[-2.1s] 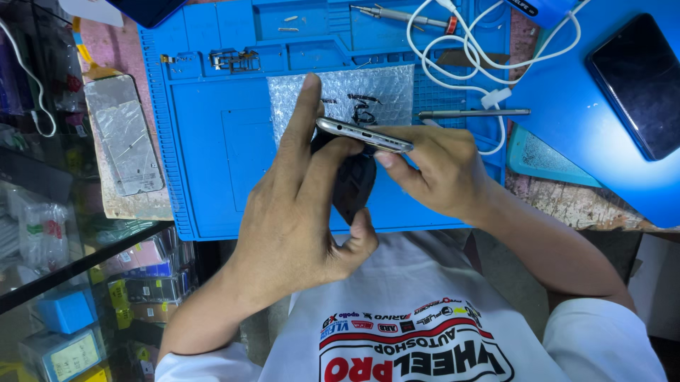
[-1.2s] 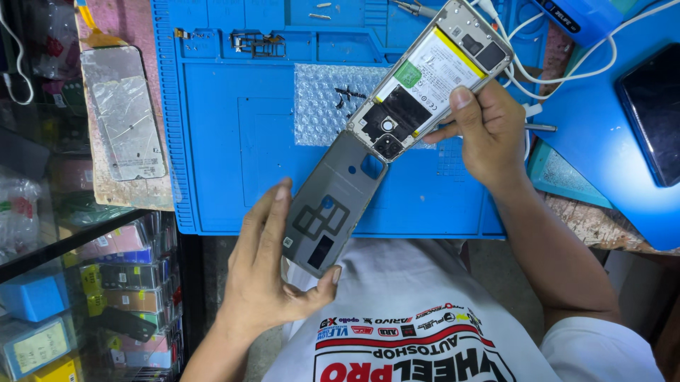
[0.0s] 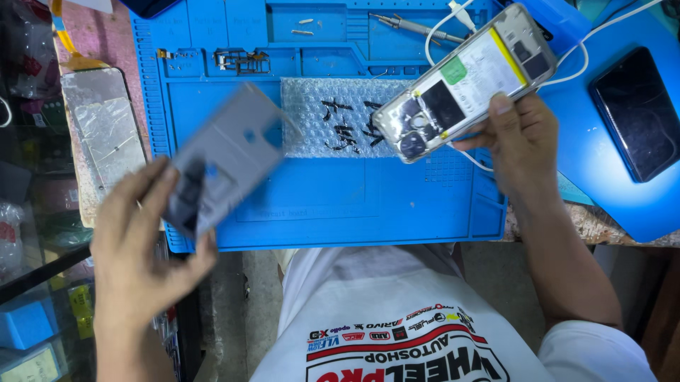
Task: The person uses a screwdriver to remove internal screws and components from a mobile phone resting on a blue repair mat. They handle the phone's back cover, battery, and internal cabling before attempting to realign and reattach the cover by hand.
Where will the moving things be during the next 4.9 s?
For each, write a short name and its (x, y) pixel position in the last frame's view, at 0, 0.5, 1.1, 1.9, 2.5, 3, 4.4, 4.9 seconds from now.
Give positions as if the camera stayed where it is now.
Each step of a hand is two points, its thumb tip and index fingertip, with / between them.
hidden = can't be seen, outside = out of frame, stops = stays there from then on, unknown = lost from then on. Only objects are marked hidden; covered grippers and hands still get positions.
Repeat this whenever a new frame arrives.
opened smartphone body: (464, 85) (366, 137) (352, 119) (352, 168) (351, 174) (348, 176) (373, 169) (361, 165)
gray phone back cover: (225, 159) (213, 106) stops
white charging cable: (438, 37) (438, 37) (456, 81) (454, 67) (464, 74) (459, 81) (442, 77) (442, 77)
slim gray metal craft knife: (513, 130) (513, 130) (502, 105) (517, 30) stops
left hand: (208, 229)/(171, 170) (351, 177)/(367, 99) (347, 159)/(355, 83) (362, 201)/(365, 131) (353, 208)/(362, 139) (350, 208)/(363, 143) (328, 211)/(297, 129) (326, 213)/(264, 133)
right hand: (501, 95)/(475, 87) (396, 172)/(378, 159) (461, 121)/(474, 114) (439, 163)/(441, 164) (423, 189)/(432, 190) (418, 189)/(428, 189) (521, 191)/(516, 168) (457, 45)/(469, 25)

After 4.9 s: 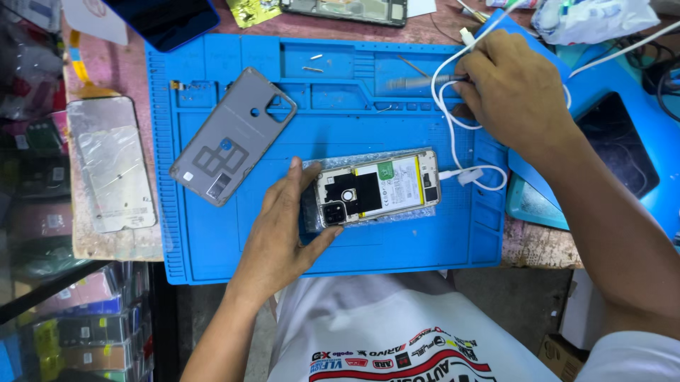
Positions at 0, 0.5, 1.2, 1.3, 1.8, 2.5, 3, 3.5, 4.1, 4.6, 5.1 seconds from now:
opened smartphone body: (376, 188) (373, 185) (358, 189) (357, 189) (355, 191) (364, 189) stops
red-capped precision screwdriver: (430, 82) (541, 109) (522, 124) (484, 154) (440, 156) (429, 158) (433, 150) (448, 161) (446, 166) (460, 188) (448, 143)
left hand: (339, 233)/(289, 155) (333, 227)/(296, 156) (387, 220)/(395, 184) (387, 220)/(394, 184) (387, 221)/(393, 185) (323, 152)/(342, 115) (327, 106)/(328, 99) (324, 91)/(327, 82) (331, 71)/(313, 48) (304, 116)/(308, 92) (327, 172)/(321, 158)
right hand: (458, 89)/(468, 74) (541, 113)/(545, 106) (500, 138)/(519, 135) (470, 157)/(501, 144) (433, 161)/(462, 149) (423, 171)/(444, 156) (435, 180)/(448, 162) (443, 184)/(458, 155) (445, 195)/(450, 159) (485, 202)/(483, 183) (440, 148)/(450, 137)

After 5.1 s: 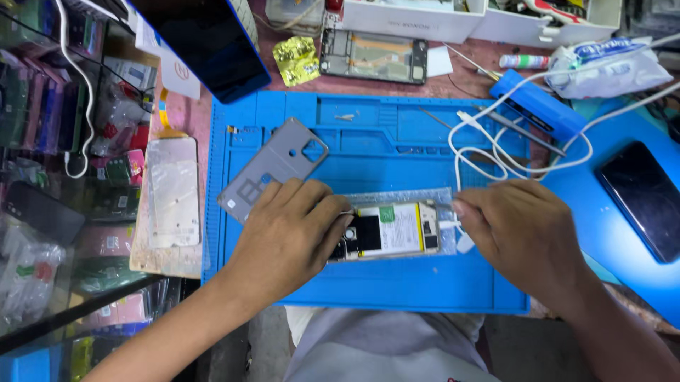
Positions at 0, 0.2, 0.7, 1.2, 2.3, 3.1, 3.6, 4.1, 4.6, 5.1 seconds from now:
red-capped precision screwdriver: (457, 208) (458, 216) (432, 221) (508, 224) (483, 214) (447, 226) (445, 218) (441, 219) (449, 220) (475, 217)
left hand: (344, 224)/(340, 211) (333, 249)/(330, 234) (410, 224)/(409, 211) (401, 222)/(400, 218) (404, 213)/(403, 211) (367, 168)/(357, 163) (341, 154)/(347, 149) (384, 177)/(374, 164) (420, 217)/(423, 207) (426, 210)/(423, 203)
right hand: (451, 210)/(461, 200) (453, 220)/(460, 200) (440, 234)/(442, 213) (501, 223)/(530, 217) (488, 220)/(501, 219) (449, 239)/(467, 232) (444, 222)/(456, 212) (443, 228)/(434, 202) (445, 233)/(448, 199) (464, 226)/(461, 206)

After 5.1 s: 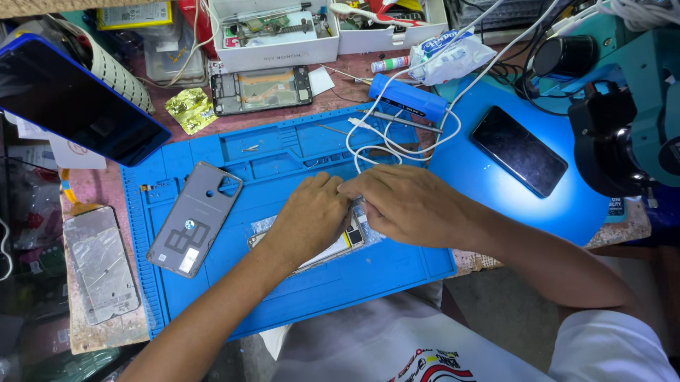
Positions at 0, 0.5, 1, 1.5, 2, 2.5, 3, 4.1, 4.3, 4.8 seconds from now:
opened smartphone body: (324, 248) (324, 248) (324, 248) (324, 248) (324, 248) (324, 248) (300, 239) (306, 238) (312, 236) (314, 234)
red-capped precision screwdriver: (373, 199) (393, 189) (367, 206) (359, 206) (351, 200) (345, 211) (345, 212) (340, 223) (350, 216) (344, 218)
left hand: (348, 208)/(343, 203) (338, 211)/(336, 208) (270, 141)/(259, 137) (289, 181)/(291, 168) (313, 227)/(317, 208) (316, 235)/(315, 209) (320, 263)/(298, 215) stops
right hand: (367, 210)/(355, 193) (394, 194)/(399, 178) (359, 211)/(373, 202) (356, 215)/(363, 203) (345, 203)/(351, 188) (343, 221)/(339, 210) (346, 214)/(363, 204) (342, 227)/(357, 220) (344, 220)/(359, 214) (336, 222)/(350, 216)

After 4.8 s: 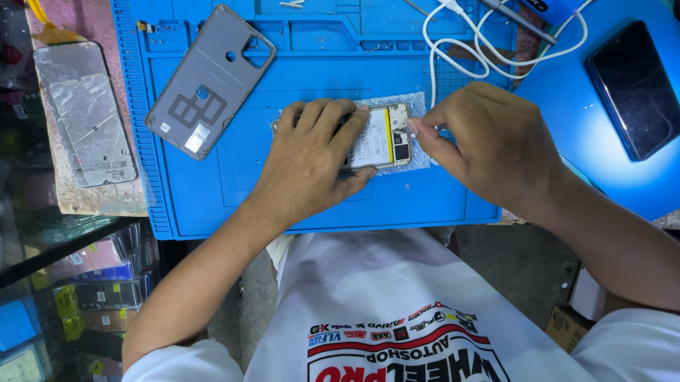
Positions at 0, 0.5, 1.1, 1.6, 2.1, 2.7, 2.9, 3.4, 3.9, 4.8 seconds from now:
opened smartphone body: (367, 141) (365, 140) (339, 132) (339, 132) (339, 132) (339, 132) (339, 132) (364, 126) (366, 123) (375, 121)
red-capped precision screwdriver: (427, 127) (402, 130) (412, 133) (422, 127) (438, 122) (476, 125) (454, 125) (440, 138) (435, 140) hidden
left hand: (370, 175)/(363, 110) (366, 177)/(360, 111) (380, 144)/(379, 131) (402, 137)/(404, 126) (388, 128)/(389, 121) (308, 27)/(308, 16) (368, 149)/(370, 91) (373, 165)/(367, 93) (375, 166)/(369, 91) (381, 161)/(384, 89)
right hand: (413, 131)/(438, 126) (402, 129)/(403, 101) (405, 143)/(408, 102) (396, 110)/(391, 87) (446, 136)/(452, 117) (466, 130)/(492, 114) (450, 133)/(473, 125) (435, 147)/(457, 135) (432, 151)/(453, 139) (434, 150)/(434, 119)

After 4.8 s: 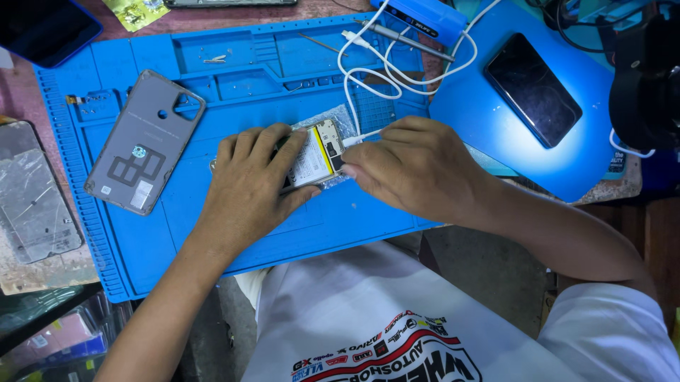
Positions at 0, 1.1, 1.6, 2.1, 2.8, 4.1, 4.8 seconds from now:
opened smartphone body: (303, 161) (263, 170) (263, 170) (283, 168) (274, 167) (258, 173) (273, 171)
red-capped precision screwdriver: hidden (399, 165) (367, 168) (359, 171) (336, 181) (369, 170) (374, 141)
left hand: (316, 196)/(303, 133) (325, 174)/(319, 166) (235, 80)/(215, 83) (322, 194)/(300, 138) (330, 193)/(318, 133) (336, 187)/(329, 166) (237, 146)/(232, 101)
right hand: (355, 181)/(346, 156) (397, 180)/(408, 162) (371, 175)/(385, 165) (362, 180)/(378, 171) (348, 193)/(346, 169) (377, 180)/(385, 169) (373, 146)/(390, 132)

